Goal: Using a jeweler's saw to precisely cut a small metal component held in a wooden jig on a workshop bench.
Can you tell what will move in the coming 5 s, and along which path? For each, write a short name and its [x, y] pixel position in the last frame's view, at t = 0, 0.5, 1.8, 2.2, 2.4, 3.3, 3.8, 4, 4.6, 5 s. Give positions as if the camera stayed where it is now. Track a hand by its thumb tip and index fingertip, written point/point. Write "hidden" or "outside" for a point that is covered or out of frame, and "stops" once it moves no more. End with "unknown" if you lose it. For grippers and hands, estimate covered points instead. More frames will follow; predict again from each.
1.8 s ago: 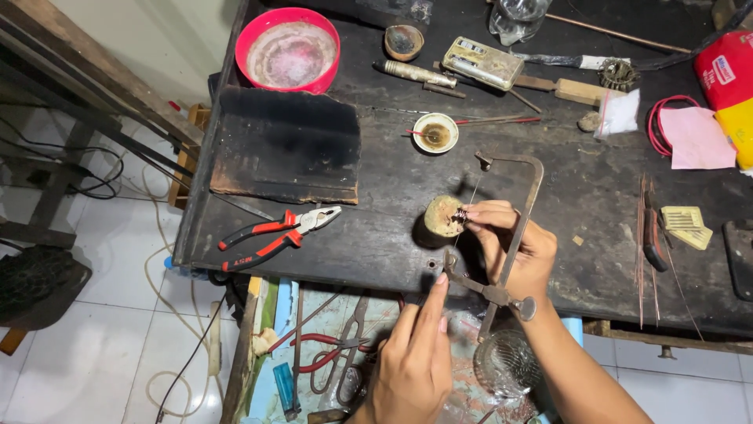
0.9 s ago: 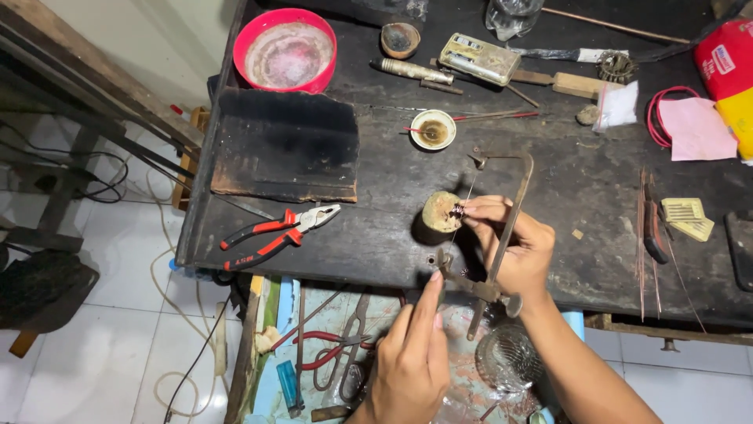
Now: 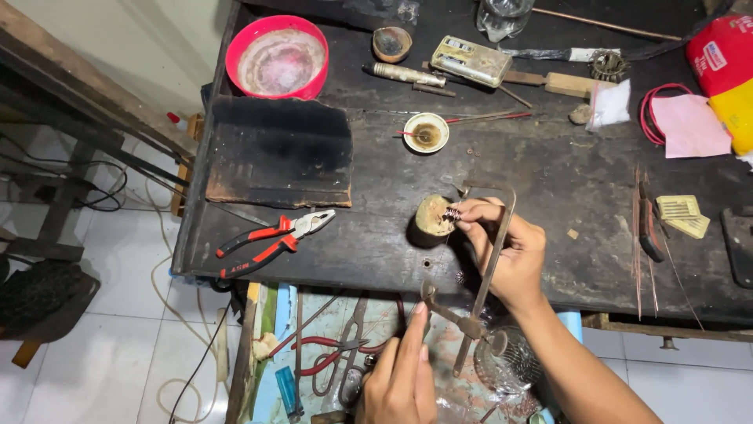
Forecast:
jeweler's saw: [486, 285] [494, 272] [470, 267] [421, 257] [410, 248] [385, 259] [495, 278] [491, 276] [488, 273] [498, 268]
left hand: [419, 350]/[424, 306] [428, 337]/[430, 296] [422, 336]/[421, 293] [414, 339]/[421, 305] [418, 333]/[426, 297] [405, 345]/[412, 308] [424, 336]/[426, 299] [425, 335]/[425, 297] [425, 335]/[424, 295] [433, 333]/[429, 293]

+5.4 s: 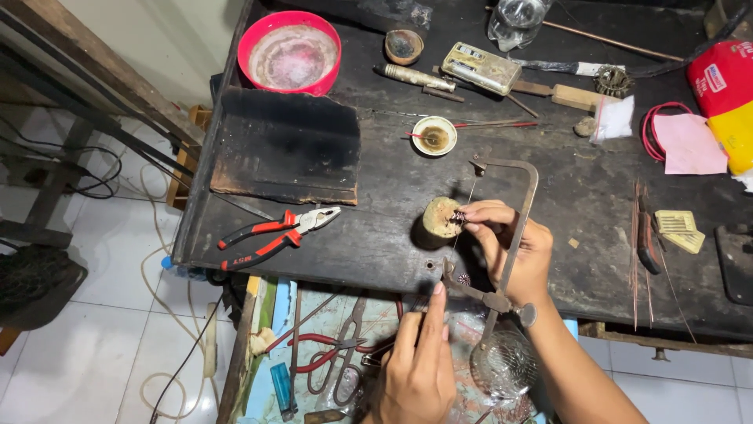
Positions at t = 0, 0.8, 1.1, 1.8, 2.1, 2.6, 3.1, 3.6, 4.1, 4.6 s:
jeweler's saw: [511, 263] [510, 256] [511, 255] [515, 250] [513, 248] [508, 280] [509, 276] [510, 257] [500, 288] [504, 269]
left hand: [442, 329]/[441, 290] [448, 328]/[445, 287] [450, 328]/[445, 283] [452, 333]/[450, 279] [449, 334]/[448, 277] [439, 354]/[439, 308] [445, 350]/[445, 302] [447, 338]/[446, 288] [434, 363]/[439, 316] [444, 344]/[442, 296]

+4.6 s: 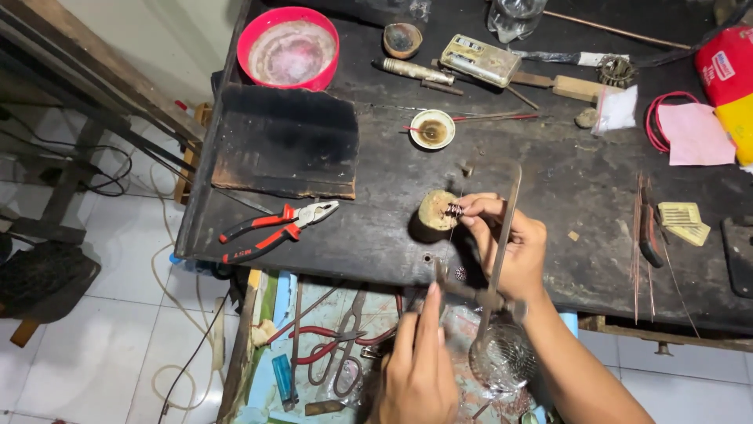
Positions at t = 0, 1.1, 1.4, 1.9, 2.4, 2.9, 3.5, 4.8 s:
jeweler's saw: [499, 260] [460, 255] [421, 239] [393, 253] [379, 258] [380, 251] [379, 251] [505, 262]
small ridged metal jewelry piece: [453, 210] [452, 209] [454, 210] [454, 210] [456, 209] [487, 209] [493, 220] [455, 208]
left hand: [438, 335]/[437, 287] [427, 336]/[426, 288] [425, 330]/[428, 288] [421, 341]/[425, 306] [409, 359]/[416, 316] [404, 326]/[409, 295] [404, 324]/[406, 293] [421, 324]/[434, 283]
right hand: [466, 214]/[468, 217] [472, 211]/[466, 214] [468, 212]/[466, 216] [467, 213]/[468, 218] [468, 213]/[467, 217] [488, 221]/[516, 211] [486, 230]/[530, 225] [468, 212]/[465, 208]

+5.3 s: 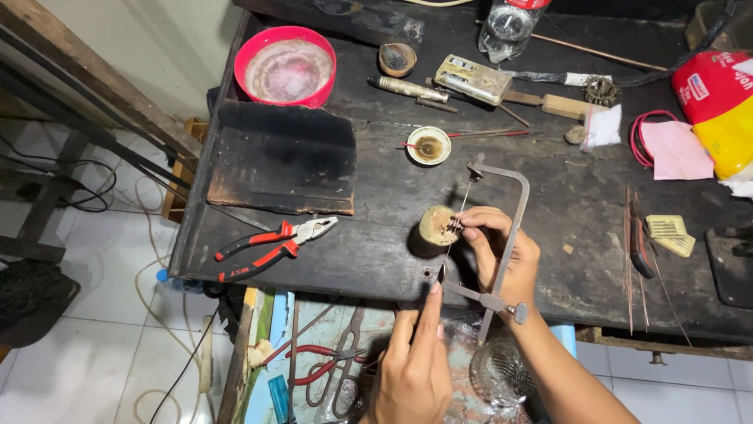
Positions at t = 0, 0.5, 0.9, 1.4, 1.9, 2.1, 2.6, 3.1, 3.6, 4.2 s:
jeweler's saw: [504, 266] [503, 263] [503, 263] [509, 261] [510, 259] [510, 263] [506, 276] [502, 289] [500, 300] [499, 306]
left hand: [436, 331]/[437, 288] [441, 331]/[438, 287] [441, 332]/[436, 287] [446, 334]/[445, 287] [452, 333]/[446, 285] [451, 339]/[446, 290] [446, 349]/[441, 304] [436, 364]/[436, 314] [427, 369]/[435, 328] [425, 381]/[433, 339]

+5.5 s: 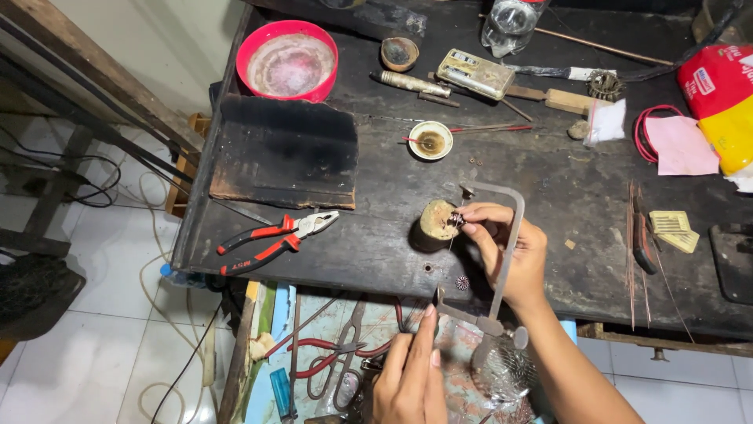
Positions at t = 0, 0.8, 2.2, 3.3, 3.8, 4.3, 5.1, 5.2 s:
jeweler's saw: [500, 285] [503, 250] [506, 261] [497, 293] [500, 287] [502, 275] [484, 278] [484, 269]
left hand: [430, 353]/[433, 310] [443, 325]/[443, 275] [441, 332]/[438, 284] [423, 356]/[431, 315] [432, 351]/[436, 308] [434, 343]/[435, 296] [424, 351]/[429, 302] [428, 342]/[430, 295]

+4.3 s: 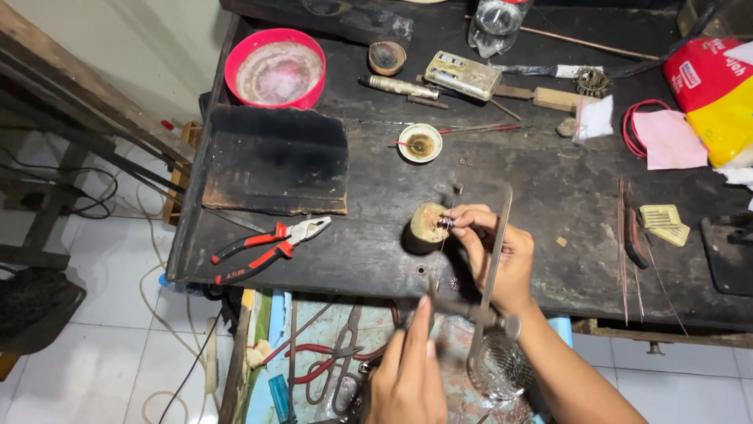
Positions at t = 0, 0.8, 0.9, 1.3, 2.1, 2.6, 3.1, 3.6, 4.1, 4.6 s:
jeweler's saw: [491, 277] [472, 280] [473, 271] [446, 277] [387, 256] [386, 263] [494, 268] [496, 262] [489, 270] [475, 267]
left hand: [425, 346]/[426, 299] [416, 354]/[420, 306] [420, 345]/[420, 298] [406, 359]/[411, 309] [411, 344]/[414, 305] [411, 350]/[416, 315] [426, 333]/[427, 292] [431, 331]/[431, 286] [425, 339]/[425, 296] [425, 337]/[423, 293]

